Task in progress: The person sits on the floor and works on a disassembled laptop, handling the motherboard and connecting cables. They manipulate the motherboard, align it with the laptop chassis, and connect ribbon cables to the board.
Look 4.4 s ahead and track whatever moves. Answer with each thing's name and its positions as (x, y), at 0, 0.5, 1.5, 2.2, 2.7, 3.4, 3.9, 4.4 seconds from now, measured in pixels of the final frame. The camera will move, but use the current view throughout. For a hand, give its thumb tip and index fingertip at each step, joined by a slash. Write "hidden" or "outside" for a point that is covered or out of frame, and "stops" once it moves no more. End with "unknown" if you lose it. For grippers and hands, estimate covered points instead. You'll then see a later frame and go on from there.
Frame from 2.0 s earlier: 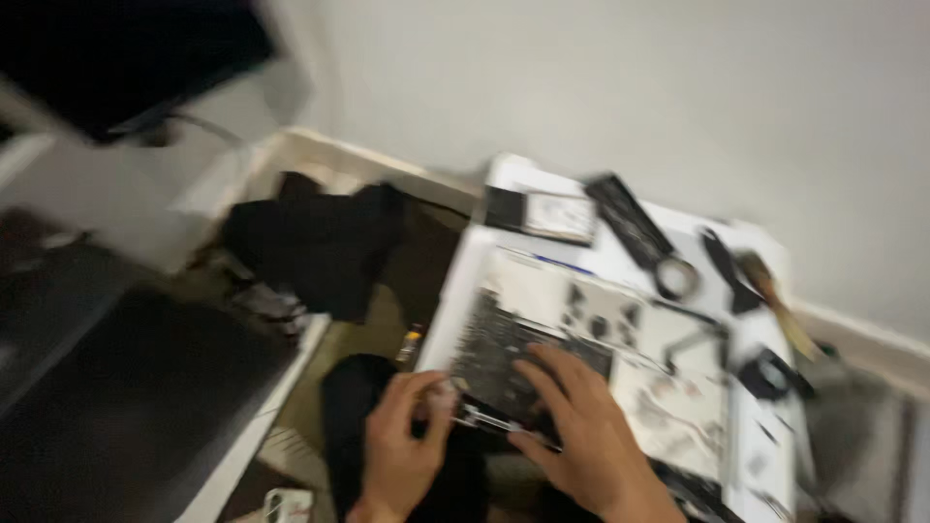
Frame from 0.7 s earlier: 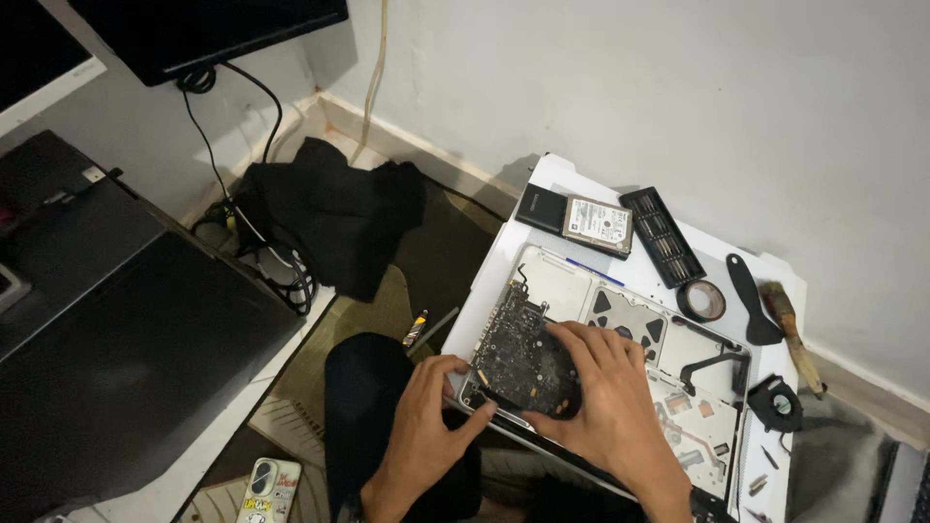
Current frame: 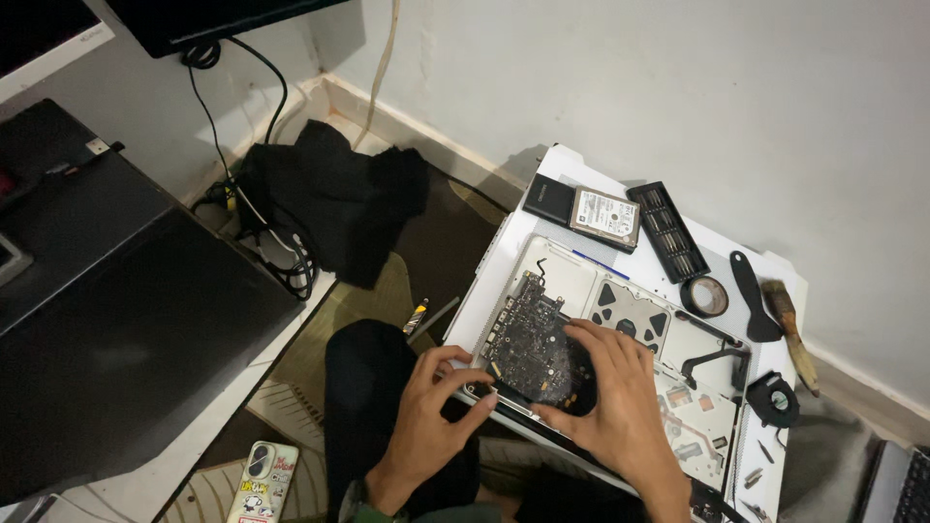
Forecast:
black laptop motherboard: (543, 354) (543, 353) (545, 361) (548, 364) (542, 361) (536, 352) (600, 337) (522, 346)
left hand: (494, 398)/(491, 379) (491, 390)/(488, 381) (481, 378)/(484, 350) (487, 392)/(492, 375) (488, 400)/(492, 379) (544, 413)/(557, 296) (543, 399)/(582, 309) (497, 403)/(543, 303)
right hand: (529, 409)/(563, 330) (527, 404)/(560, 327) (539, 416)/(551, 347) (541, 420)/(554, 349) (536, 414)/(548, 344) (522, 406)/(553, 315) (545, 407)/(554, 357) (579, 474)/(575, 473)

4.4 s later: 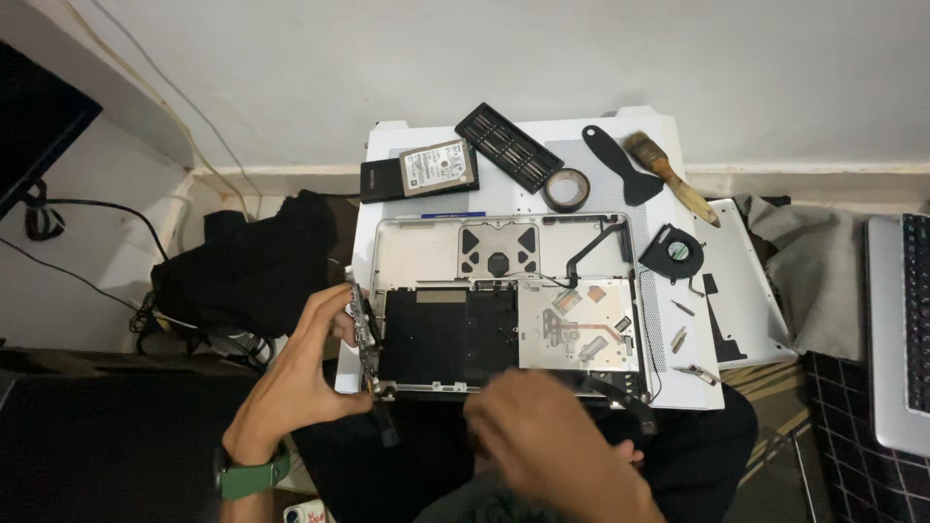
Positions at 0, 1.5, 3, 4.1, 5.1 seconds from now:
black laptop motherboard: (365, 337) (346, 344) (325, 343) (423, 335) (403, 356)
left hand: (371, 397)/(359, 291) (380, 395)/(355, 301) (375, 395)/(346, 306) (391, 395)/(405, 290) (381, 360)/(371, 338)
right hand: (469, 425)/(469, 425) (367, 340)/(362, 310) (371, 349)/(362, 327) (466, 263)/(385, 305) (397, 363)/(376, 297)

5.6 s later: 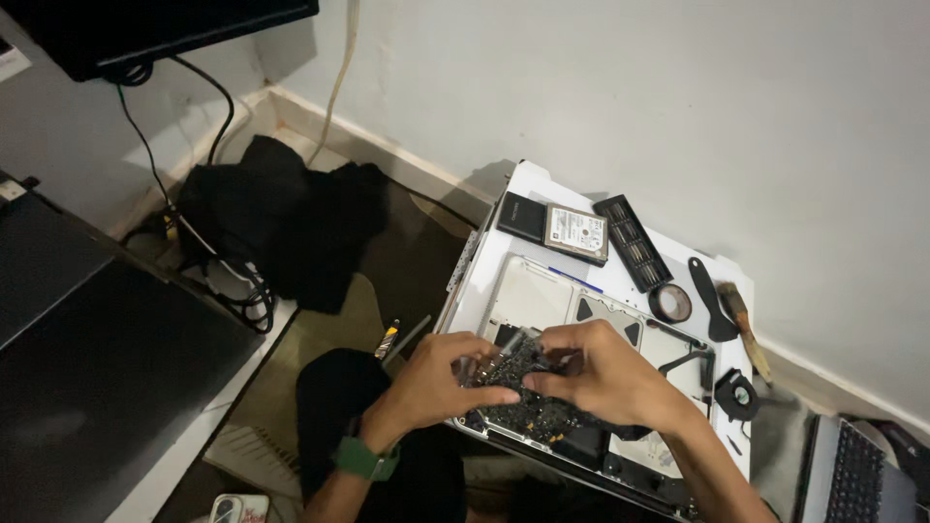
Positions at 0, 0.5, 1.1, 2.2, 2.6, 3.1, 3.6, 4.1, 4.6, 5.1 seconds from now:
black laptop motherboard: (535, 395) (541, 384) (532, 376) (534, 373) (535, 374) (487, 436) (511, 475) (495, 483) stops
left hand: (513, 396)/(492, 370) (495, 390)/(470, 390) (481, 399)/(467, 371) (485, 391)/(477, 369) (485, 391)/(483, 367) (448, 409)/(441, 395) (443, 460)/(450, 452) (437, 457)/(443, 445) (450, 456)/(466, 453) (461, 456)/(473, 463)
right hand: (524, 380)/(560, 386) (525, 364)/(543, 337) (508, 349)/(523, 341) (512, 351)/(534, 327) (513, 354)/(536, 359) (506, 442)/(485, 412) (479, 503)/(453, 470) (466, 495)/(474, 410) stops

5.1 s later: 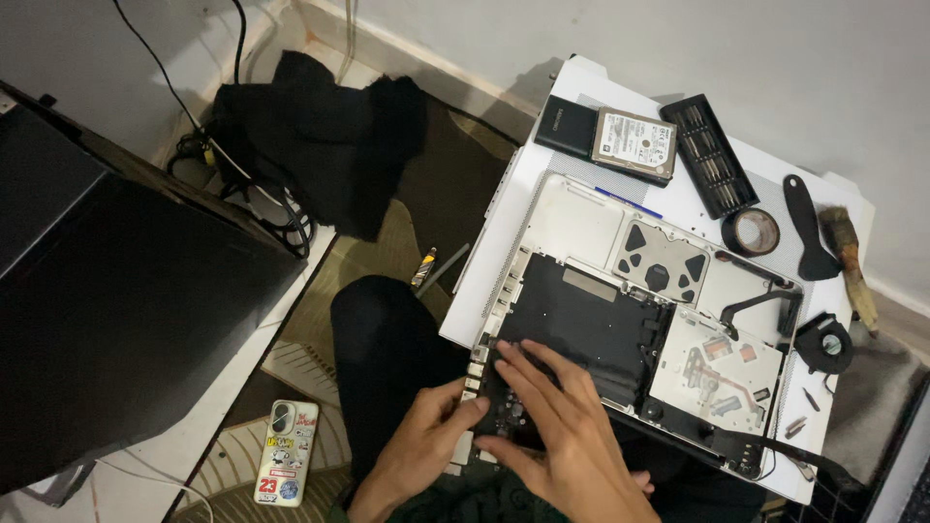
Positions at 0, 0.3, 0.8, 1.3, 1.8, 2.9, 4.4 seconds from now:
black laptop motherboard: (523, 430) (525, 428) (537, 429) (518, 419) (563, 324) (569, 324) (570, 324)
left hand: (487, 398)/(501, 405) (489, 401)/(503, 409) (489, 398)/(502, 415) (471, 367)/(497, 401) (495, 338)/(492, 304) (502, 347)/(491, 306) (509, 306)/(492, 312)
right hand: (480, 443)/(496, 356) (497, 463)/(513, 388) (492, 456)/(492, 401) (526, 443)/(505, 394) (541, 302)/(578, 318) (531, 286)/(589, 264) (526, 281)/(545, 267)

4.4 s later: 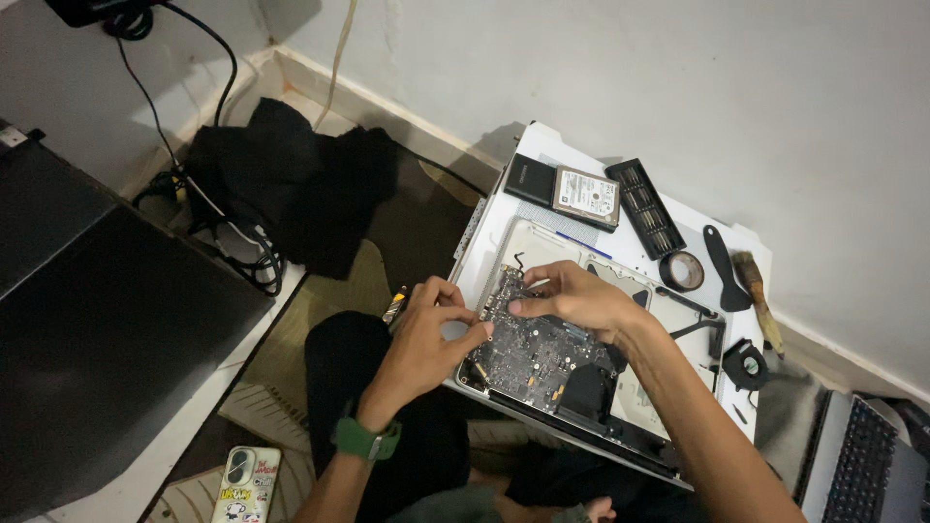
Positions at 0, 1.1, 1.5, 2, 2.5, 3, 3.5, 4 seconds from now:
left hand: (489, 331)/(472, 337) (480, 328)/(470, 314) (494, 342)/(479, 336) (494, 341)/(477, 346) (486, 329)/(483, 334) (482, 318)/(478, 342) (481, 321)/(470, 311) (482, 331)/(470, 348)
right hand: (504, 307)/(517, 297) (513, 303)/(527, 283) (509, 308)/(521, 284) (519, 313)/(523, 274) (599, 395)/(599, 379) (679, 413)/(611, 375) (501, 407)/(555, 386) (511, 364)/(541, 420)

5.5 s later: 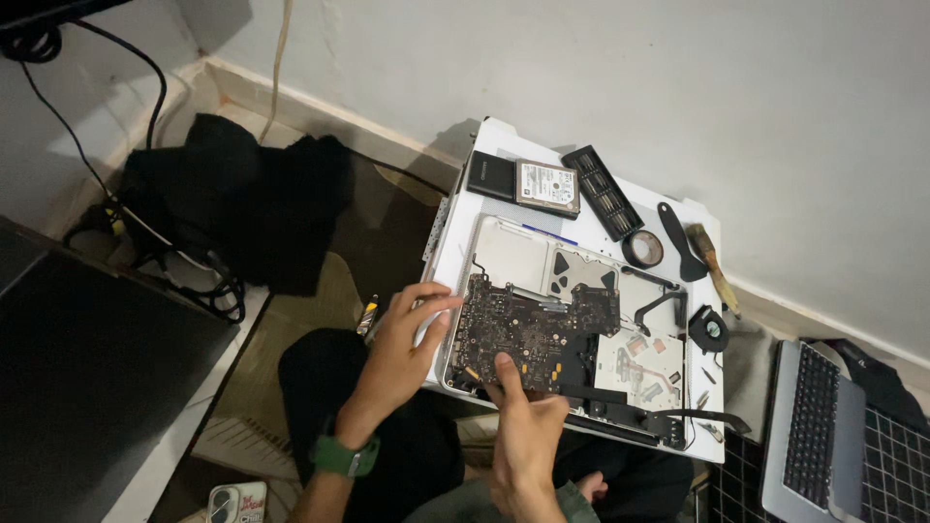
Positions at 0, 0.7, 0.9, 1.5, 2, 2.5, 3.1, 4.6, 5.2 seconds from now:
left hand: (445, 316)/(461, 302) (473, 387)/(458, 375) (472, 392)/(460, 385) (480, 396)/(464, 398) (457, 368)/(456, 367) (463, 316)/(468, 303) (489, 332)/(472, 327) (483, 339)/(465, 346) (483, 340)/(476, 331)
right hand: (503, 352)/(506, 373) (511, 351)/(528, 383) (513, 350)/(549, 409) (512, 352)/(535, 393) (511, 353)/(509, 360) (506, 347)/(528, 404) (505, 359)/(532, 423) (513, 317)/(504, 272) (509, 310)/(503, 279)

